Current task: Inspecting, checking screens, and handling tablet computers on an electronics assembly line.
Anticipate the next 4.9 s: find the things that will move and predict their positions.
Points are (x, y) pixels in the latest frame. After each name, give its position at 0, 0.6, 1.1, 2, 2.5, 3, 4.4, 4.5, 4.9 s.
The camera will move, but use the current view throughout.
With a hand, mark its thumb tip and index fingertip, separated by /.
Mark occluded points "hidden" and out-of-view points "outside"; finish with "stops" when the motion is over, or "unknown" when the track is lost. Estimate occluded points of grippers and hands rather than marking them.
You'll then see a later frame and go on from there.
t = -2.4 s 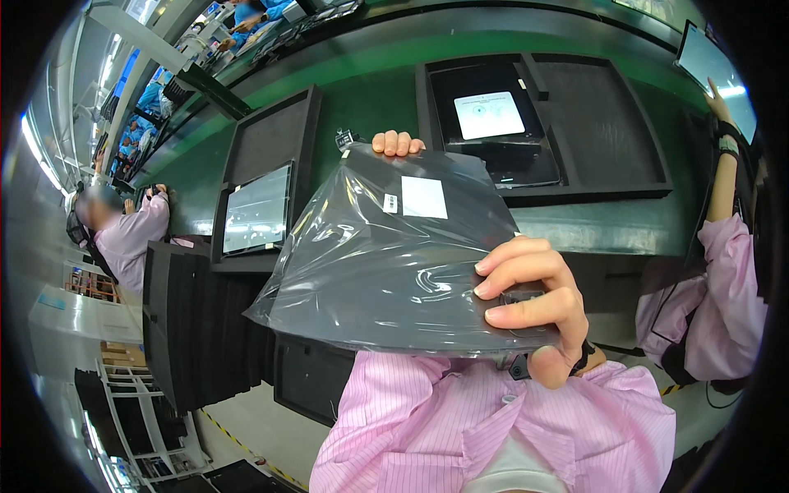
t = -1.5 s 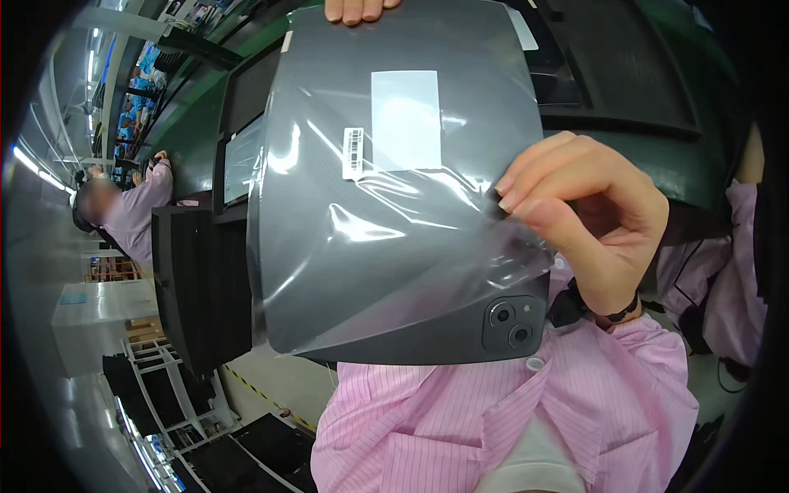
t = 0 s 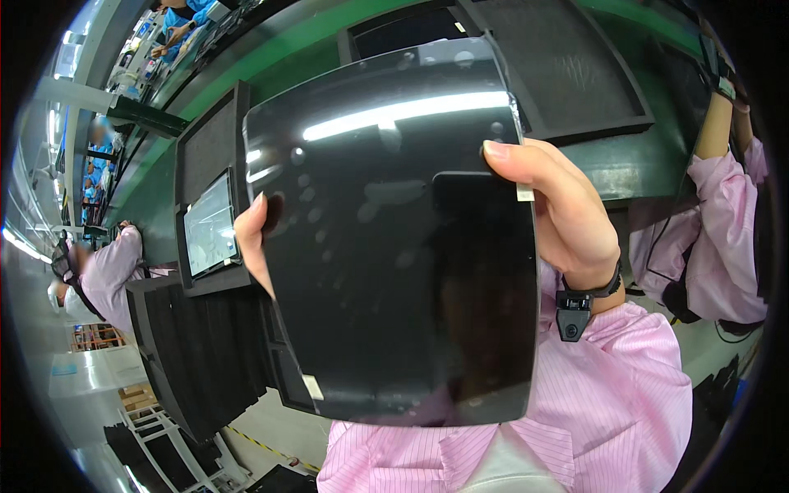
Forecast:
grey tablet with clear protective film: (394, 234) (369, 204) (395, 213) (463, 210) (553, 186) (609, 208) (450, 301) (424, 319) (360, 324)
left hand: (257, 199)/(295, 169) (249, 254)/(262, 229) (277, 204)/(279, 180) (262, 194)/(318, 222) (392, 222)/(473, 272) (411, 277)/(462, 325) outside/(302, 387) outside/(246, 365) (320, 350)/(299, 344)
right hand: (496, 146)/(480, 161) (497, 214)/(477, 188) (522, 242)/(515, 177) (558, 148)/(536, 140) (505, 165)/(464, 167) (506, 173)/(462, 184) (519, 125)/(466, 137) (518, 141)/(478, 158) (362, 309)/(426, 268)

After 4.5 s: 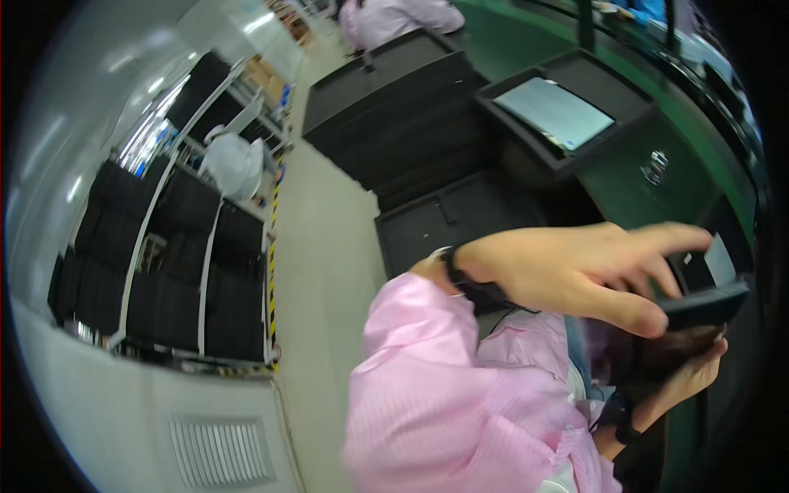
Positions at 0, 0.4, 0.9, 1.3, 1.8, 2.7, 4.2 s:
grey tablet with clear protective film: (672, 333) (680, 297) (711, 270) (698, 290) (659, 267) (634, 281) (634, 292)
left hand: (652, 338)/(692, 240) (647, 274)/(642, 255) (608, 170)/(617, 194) (601, 160)/(608, 156) (563, 97)/(604, 142) (622, 107)/(630, 148) (661, 114)/(671, 147)
right hand: (727, 339)/(706, 324) (696, 295)/(713, 318) (723, 399)/(722, 366) (722, 378)/(726, 358) (667, 378)/(684, 378) (692, 260)/(690, 270) (726, 227)/(719, 243)

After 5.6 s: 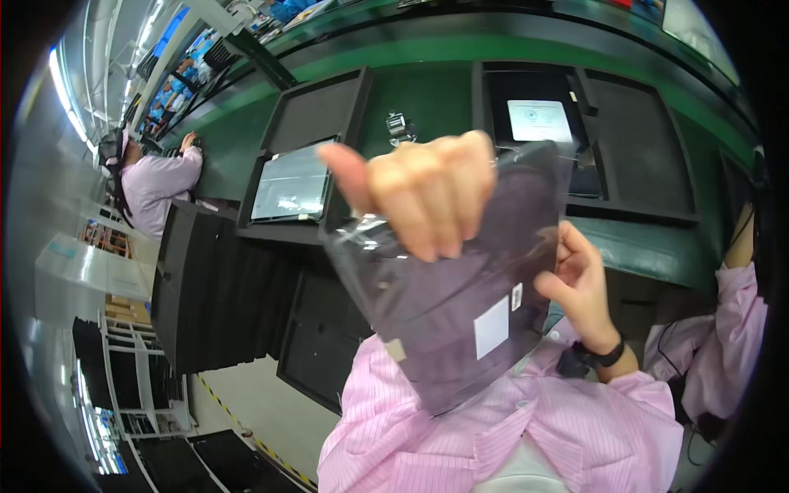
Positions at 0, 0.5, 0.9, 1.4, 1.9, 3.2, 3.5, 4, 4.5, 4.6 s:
grey tablet with clear protective film: (462, 277) (528, 314) (532, 297) (532, 309) (520, 315) (636, 135) (643, 158) (645, 165) (639, 179) (638, 171)
left hand: (316, 150)/(411, 252) (437, 278)/(424, 257) (441, 282)/(433, 258) (435, 244)/(474, 230) (431, 279)/(452, 264) (509, 194)/(514, 173) (502, 199)/(510, 184) (581, 236)/(592, 213) (575, 216)/(568, 185) (563, 222)/(553, 188)
right hand: (539, 282)/(553, 221) (560, 331)/(590, 320) (570, 321)/(590, 308) (559, 311)/(599, 315) (552, 313)/(585, 332) (638, 138)/(635, 124) (633, 173)/(638, 156) (655, 135)/(661, 135) (681, 137)/(697, 156) (684, 141)/(690, 160)

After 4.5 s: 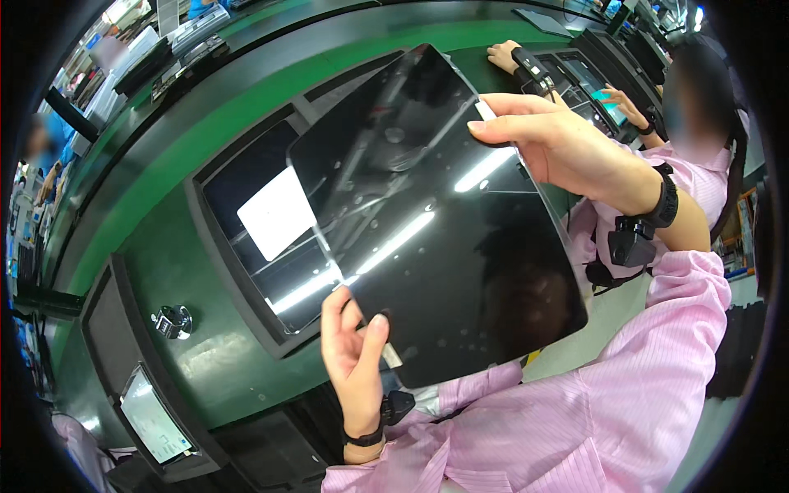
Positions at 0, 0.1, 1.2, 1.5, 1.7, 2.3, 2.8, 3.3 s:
grey tablet with clear protective film: (432, 222) (432, 221) (440, 262) (412, 248) (409, 221) (408, 201) (397, 212) (394, 198)
left hand: (382, 318)/(352, 280) (373, 335)/(338, 299) (386, 346)/(362, 313) (397, 322)/(368, 291) (412, 291)/(383, 270) (396, 253)/(373, 239) (378, 261)/(376, 245) (381, 263)/(378, 245)
right hand: (471, 128)/(507, 136) (481, 140)/(500, 153) (518, 107)/(473, 186) (474, 126)/(462, 151) (451, 115)/(432, 100) (442, 109)/(432, 97) (471, 292)/(448, 281) (346, 144)/(330, 134)

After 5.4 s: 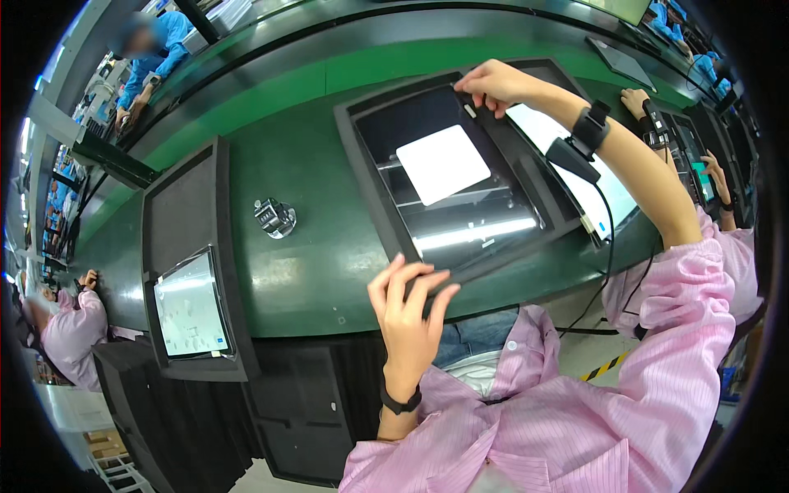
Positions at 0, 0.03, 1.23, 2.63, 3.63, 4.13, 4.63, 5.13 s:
black foam two-slot tray: (499, 160) (498, 163) (470, 187) stops
left hand: (451, 290)/(444, 278) (451, 296)/(445, 283) (488, 299)/(456, 244) (349, 315)/(306, 271) (329, 290)/(299, 253) (330, 279)/(305, 244) stops
right hand: (464, 86)/(460, 88) (466, 90)/(461, 93) (465, 103)/(459, 103) (553, 146)/(534, 137) (570, 130)/(558, 124) (593, 130)/(578, 122) (647, 254)/(632, 245) (597, 291)/(571, 282)

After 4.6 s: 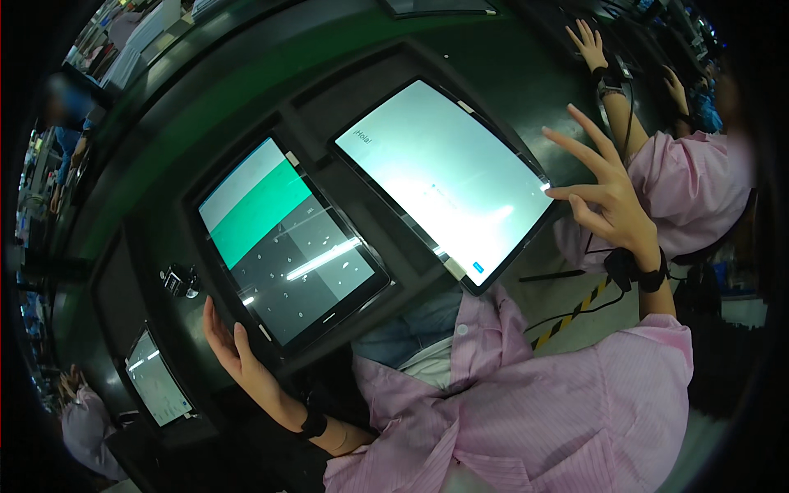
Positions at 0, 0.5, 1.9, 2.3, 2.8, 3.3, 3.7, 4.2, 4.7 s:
dark-screen tablet: (441, 6) (441, 6) (368, 6) (202, 40) (130, 266) (123, 298) stops
left hand: (237, 325)/(210, 300) (240, 324)/(211, 299) (248, 326)/(216, 301) (248, 319)/(223, 297) (248, 322)/(231, 303) (244, 318)/(220, 296) (239, 322)/(217, 299) (438, 355)/(435, 327) (568, 265)/(540, 222)
right hand: (582, 203)/(561, 197) (521, 268)/(482, 269) (417, 7)/outside (272, 13)/(233, 13) (120, 320)/(114, 312) (135, 372)/(132, 319) (648, 117)/(600, 111) (459, 85)/(441, 78) (455, 65)/(434, 65)

